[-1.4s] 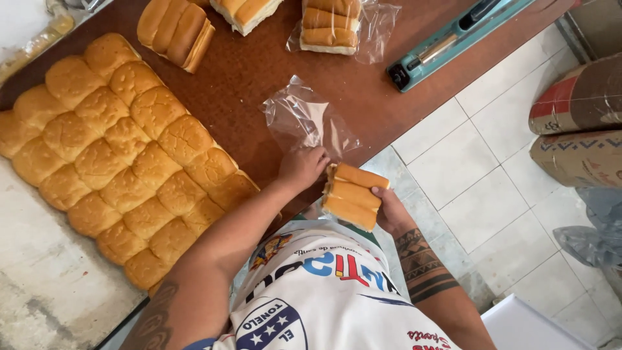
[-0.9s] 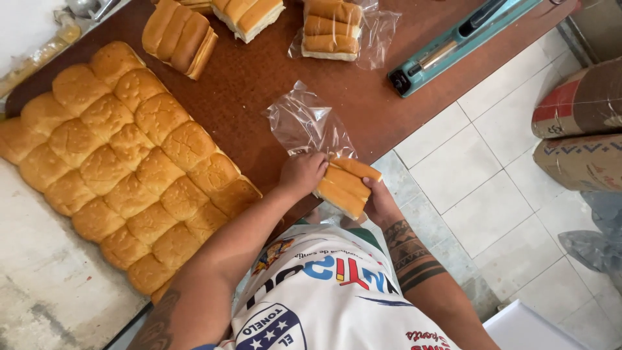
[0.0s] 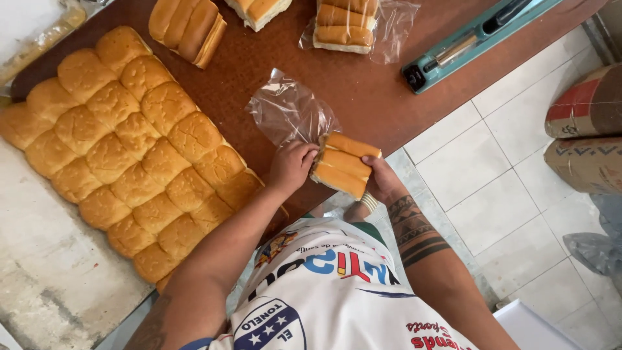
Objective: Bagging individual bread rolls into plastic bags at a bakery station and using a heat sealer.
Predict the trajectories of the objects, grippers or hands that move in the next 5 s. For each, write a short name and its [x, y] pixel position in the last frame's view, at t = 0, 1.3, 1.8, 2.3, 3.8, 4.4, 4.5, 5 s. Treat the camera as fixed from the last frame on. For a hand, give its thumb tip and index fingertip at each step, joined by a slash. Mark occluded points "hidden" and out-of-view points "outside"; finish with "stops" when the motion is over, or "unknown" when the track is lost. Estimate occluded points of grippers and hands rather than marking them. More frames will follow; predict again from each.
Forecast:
block of bread rolls: [345, 165] [329, 146] [322, 143] [320, 147] [329, 143] [371, 151] [374, 151] [366, 148]
clear plastic bag: [291, 113] [266, 111] [259, 112] [250, 108] [316, 111] [361, 125] [363, 127] [357, 129]
left hand: [315, 153]/[317, 148] [292, 158]/[289, 155] [291, 153]/[289, 150] [299, 141]/[307, 101] [320, 152]/[320, 143] [382, 161]/[371, 156] [384, 157]/[356, 153] [369, 141]/[366, 149]
right hand: [360, 158]/[355, 151] [343, 133]/[337, 136] [335, 135]/[339, 129] [331, 146]/[342, 129] [374, 142]/[354, 148] [424, 141]/[405, 149] [435, 134]/[411, 143] [406, 118]/[403, 148]

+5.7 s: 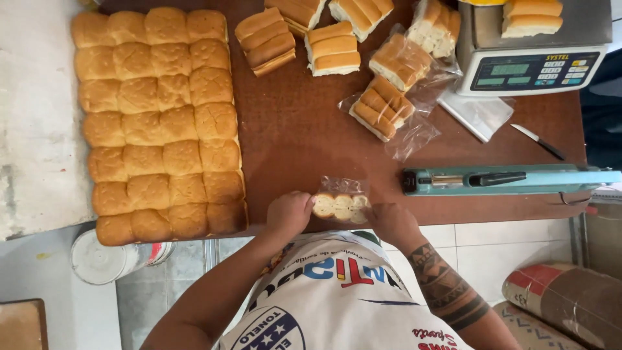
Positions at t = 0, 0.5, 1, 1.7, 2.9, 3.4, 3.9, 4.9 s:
block of bread rolls: [340, 206] [340, 188] [439, 128] [346, 135] [330, 126] stops
clear plastic bag: [341, 196] [350, 190] [442, 128] [353, 130] [337, 129] stops
clear plastic bag: hidden hidden hidden hidden [450, 114] [460, 114] [457, 111] [469, 96]
left hand: [313, 198]/[307, 206] [304, 175]/[294, 189] [326, 170]/[328, 160] [316, 146]/[343, 151] [330, 195]/[329, 198] [353, 175]/[352, 171] [464, 119]/[449, 121] [463, 94]/[468, 93]
right hand: [364, 209]/[377, 217] [389, 195]/[392, 210] [496, 128]/[476, 139] [398, 116]/[397, 119] [464, 138]/[468, 140] [487, 121]/[486, 104] [469, 127]/[487, 130] [489, 90]/[481, 78]

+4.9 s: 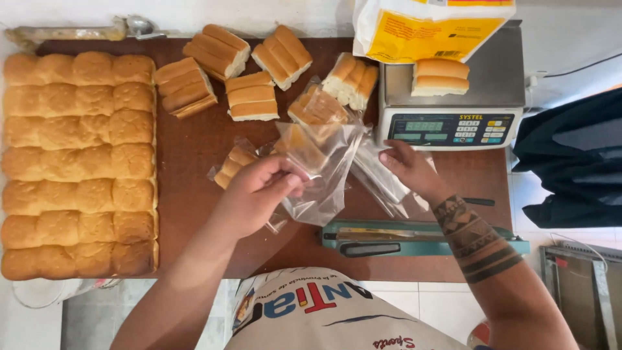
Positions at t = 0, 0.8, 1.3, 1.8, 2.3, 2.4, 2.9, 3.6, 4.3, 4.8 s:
clear plastic bag: [319, 173] [246, 199] [237, 244] [243, 240] [248, 242] [248, 241] [252, 222] [261, 195] [266, 208] [187, 247]
left hand: [290, 177]/[301, 175] [182, 214]/[165, 203] [241, 234]/[244, 235] [255, 232]/[245, 207] [244, 224]/[249, 221] [248, 225]/[247, 229] [272, 242]/[266, 249] [282, 249]/[280, 254] [260, 268]/[259, 271] [157, 216]/[180, 216]
right hand: [382, 156]/[385, 140] [302, 176]/[313, 182] [237, 232]/[251, 237] [256, 230]/[253, 236] [270, 237]/[267, 227] [264, 245]/[261, 237] [285, 212]/[282, 213] [304, 196]/[297, 195] [283, 177]/[284, 164] [169, 224]/[172, 189]

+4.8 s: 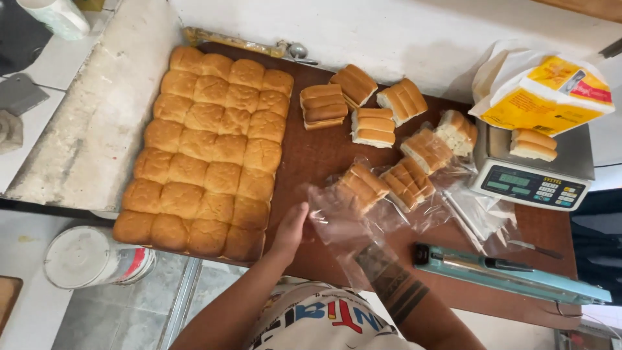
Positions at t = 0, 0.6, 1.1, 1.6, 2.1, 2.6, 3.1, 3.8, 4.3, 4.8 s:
clear plastic bag: [344, 233] [311, 230] [297, 225] stops
block of bread rolls: [373, 127] [373, 127] [373, 127] [372, 127] [358, 157] [351, 155] [353, 149] [356, 139] [371, 176] [349, 277]
left hand: [307, 202]/[310, 209] [285, 191]/[281, 196] [348, 159]/[333, 148] [366, 131]/[349, 124] [352, 154]/[338, 151] [350, 154]/[323, 162] [353, 153]/[330, 167] [363, 135]/[338, 146] [370, 178]/[357, 175] [329, 247]/[329, 233]
right hand: [312, 213]/[318, 183] [350, 230]/[343, 225] [393, 134]/[397, 134] [384, 127]/[388, 131] [370, 154]/[373, 155] [365, 144]/[375, 150] [367, 139]/[368, 129] [371, 125]/[374, 127] [386, 165]/[389, 161] [364, 261]/[363, 259]

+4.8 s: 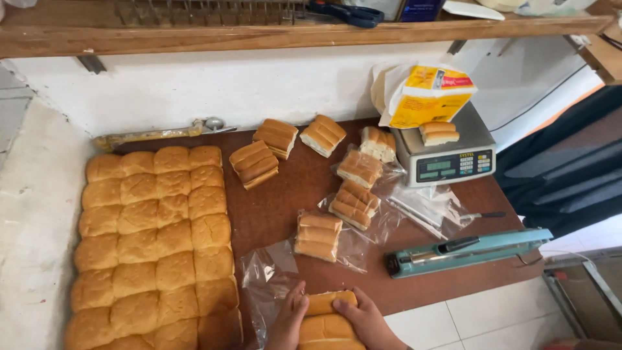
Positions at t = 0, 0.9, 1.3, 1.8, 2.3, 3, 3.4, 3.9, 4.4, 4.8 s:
clear plastic bag: [269, 284] [269, 284] [269, 284] [269, 284] [273, 284] [269, 282] [268, 284] [266, 284] [271, 290] [281, 321]
block of bread rolls: [329, 321] outside outside outside outside outside [304, 342] [301, 337] [295, 330] outside
left hand: [301, 298]/[299, 282] outside outside/[277, 336] [280, 338]/[274, 330] [275, 331]/[271, 330] [276, 331]/[276, 327] [271, 341]/[270, 338] [267, 323]/[254, 328] [289, 323]/[283, 321] outside
right hand: [335, 299]/[336, 296] outside outside outside outside [317, 337]/[309, 340] [324, 332]/[317, 333] [322, 329]/[321, 330] [320, 330]/[314, 329] [302, 337]/[297, 338]

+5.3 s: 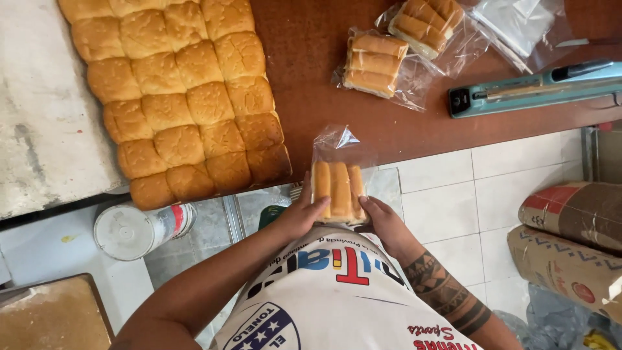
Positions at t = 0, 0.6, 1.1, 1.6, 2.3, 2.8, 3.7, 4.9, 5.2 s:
clear plastic bag: [340, 170] [337, 145] [341, 144] [357, 146] [359, 148] [372, 8] outside stops
block of bread rolls: [338, 191] [336, 155] [341, 152] [348, 143] [354, 147] [362, 17] outside stops
clear plastic bag: hidden hidden hidden hidden hidden hidden [502, 25] outside outside
left hand: [339, 195]/[316, 170] [320, 162]/[318, 144] [314, 148]/[322, 139] [322, 132]/[330, 126] [343, 166]/[329, 119] outside [332, 100]/[328, 86] [568, 29]/outside [529, 34]/[531, 25]
right hand: [358, 191]/[357, 194] [360, 154]/[351, 172] [371, 164]/[367, 171] [401, 161]/[399, 171] [405, 149]/[397, 162] [541, 69]/[534, 67] [540, 30]/[538, 6] outside outside

